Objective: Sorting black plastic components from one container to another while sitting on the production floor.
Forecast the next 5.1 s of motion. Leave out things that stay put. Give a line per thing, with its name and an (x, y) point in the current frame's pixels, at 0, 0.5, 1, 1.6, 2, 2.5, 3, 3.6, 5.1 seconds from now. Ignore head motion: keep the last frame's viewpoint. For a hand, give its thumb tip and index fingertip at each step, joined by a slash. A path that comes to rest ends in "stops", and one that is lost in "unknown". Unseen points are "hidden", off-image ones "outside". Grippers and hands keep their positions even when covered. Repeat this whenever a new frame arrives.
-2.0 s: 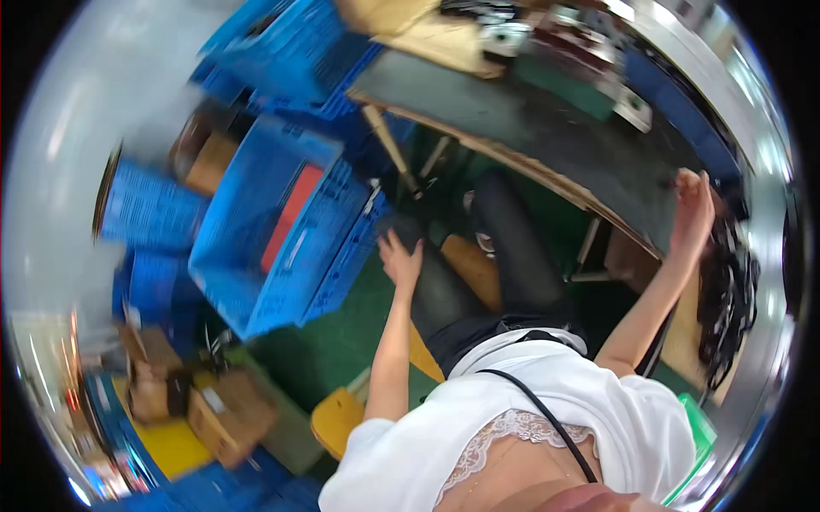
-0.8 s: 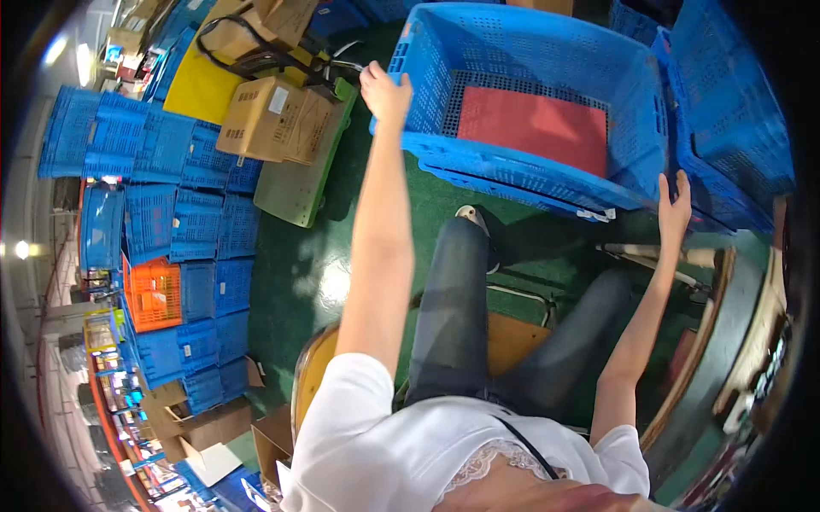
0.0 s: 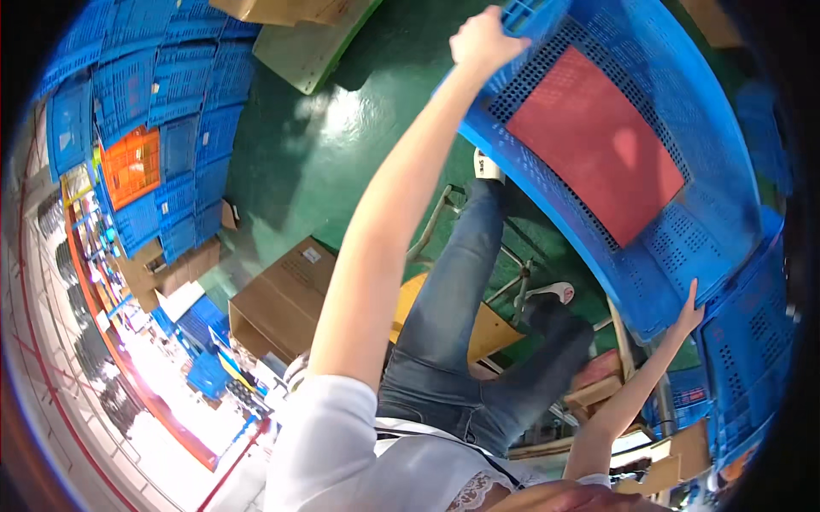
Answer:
large blue crate with red liner: (605, 156) (560, 134) (339, 131) (253, 65) (233, 44) (242, 51) (237, 61) (344, 55) (439, 96)
left hand: (528, 44)/(499, 24) (389, 85)/(371, 59) (223, 226)/(215, 214) (224, 285)/(217, 282) (223, 284)/(221, 285) (226, 279)/(222, 283) (227, 275)/(224, 275) (262, 202)/(266, 208) (729, 229)/(725, 221)
right hand: (695, 279)/(698, 282) (740, 316)/(738, 315) (749, 136)/(737, 123) unknown

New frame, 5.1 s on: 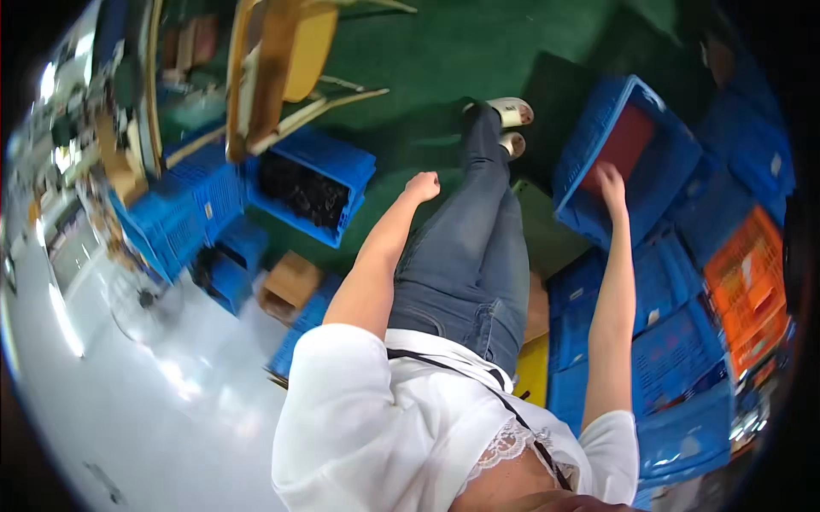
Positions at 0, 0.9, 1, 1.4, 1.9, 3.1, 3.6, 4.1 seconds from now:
green plastic basket: hidden hidden hidden hidden hidden hidden (184, 222) (288, 282)
left hand: (439, 185)/(438, 183) (356, 224)/(387, 231) (349, 231)/(379, 238) (334, 226)/(361, 234) (303, 232)/(328, 215) (451, 203)/(458, 178) (380, 292)/(387, 282) (321, 278)/(323, 252)
right hand: (596, 168)/(595, 164) (417, 130)/(417, 125) (405, 161)/(406, 155) (509, 201)/(516, 199) outside outside (227, 176)/(228, 165) (313, 237)/(317, 228)

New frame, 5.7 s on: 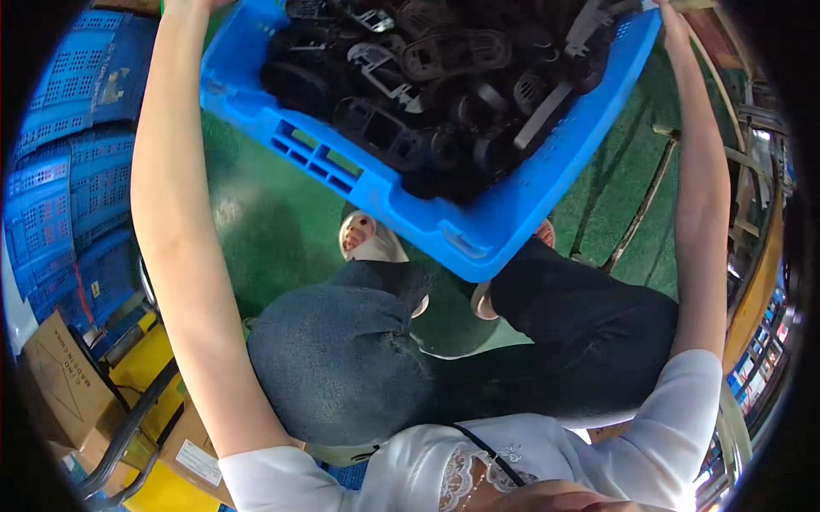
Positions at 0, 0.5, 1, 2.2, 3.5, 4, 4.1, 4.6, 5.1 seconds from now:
blue crate of black parts: (436, 96) (425, 139) (433, 141) (427, 91) stops
handful of black plastic parts: hidden hidden hidden (470, 30) outside outside outside outside hidden
handful of black plastic parts: hidden hidden hidden hidden (473, 150) (480, 149) (480, 149) outside outside
right hand: outside (674, 26)/(672, 32) outside/(655, 5) (424, 74)/(427, 14) (477, 186)/(438, 93) (489, 162)/(450, 121) (492, 162)/(457, 129) outside outside

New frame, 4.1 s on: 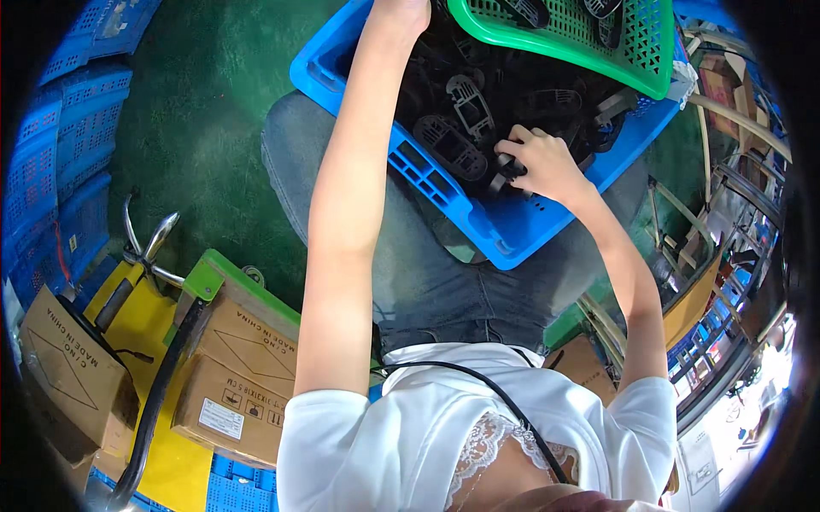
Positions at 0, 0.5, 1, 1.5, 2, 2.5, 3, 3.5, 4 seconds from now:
handful of black plastic parts: (515, 168) (619, 171) (597, 32) stops
right hand: (519, 178)/(504, 150) (626, 184)/(635, 134) (607, 124)/(608, 91) (560, 171)/(547, 92) (565, 177)/(531, 122) (564, 162)/(526, 104) (556, 135)/(534, 78) (543, 130)/(546, 79) (535, 127)/(538, 80)

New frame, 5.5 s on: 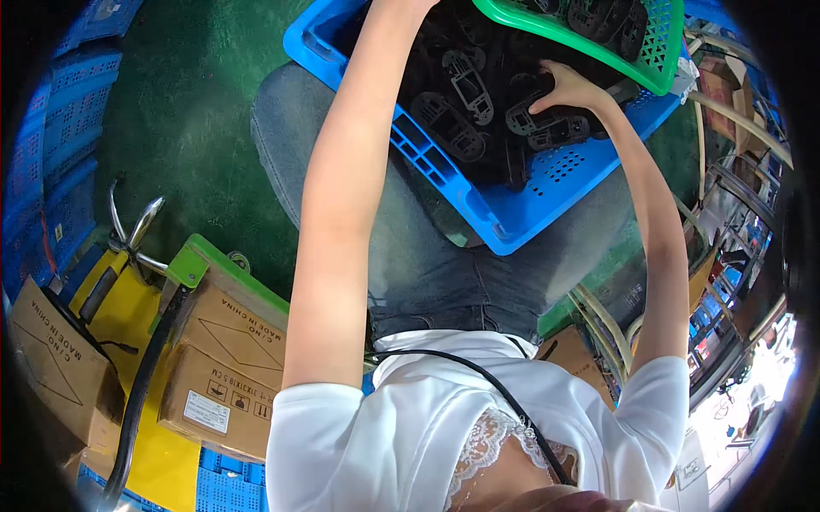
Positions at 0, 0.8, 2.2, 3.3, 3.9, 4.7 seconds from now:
handful of black plastic parts: (546, 113) (553, 116) (604, 15) hidden hidden hidden
handful of black plastic parts: hidden hidden (515, 148) (490, 137) (452, 119) (451, 100)
right hand: (534, 110)/(537, 62) (577, 131)/(573, 86) (530, 153)/(517, 120) (483, 148)/(481, 124) (449, 124)/(475, 66) (448, 111)/(442, 73)

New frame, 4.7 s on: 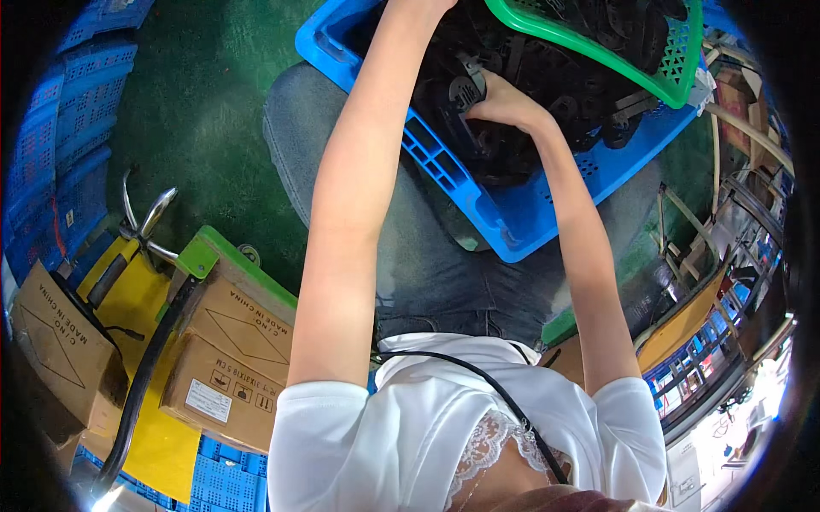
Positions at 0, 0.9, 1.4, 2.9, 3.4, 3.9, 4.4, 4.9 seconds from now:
handful of black plastic parts: (466, 102) (458, 105) (510, 128) (636, 37) stops
black oval plastic part: hidden hidden hidden hidden (478, 110) (487, 151) (488, 152) (495, 178)
right hand: (462, 114)/(457, 75) (461, 103)/(455, 77) (512, 135)/(509, 91) (489, 134)/(447, 104) (503, 126)/(498, 91) (497, 147)/(513, 130) (493, 157)/(494, 100) (495, 190)/(485, 130)

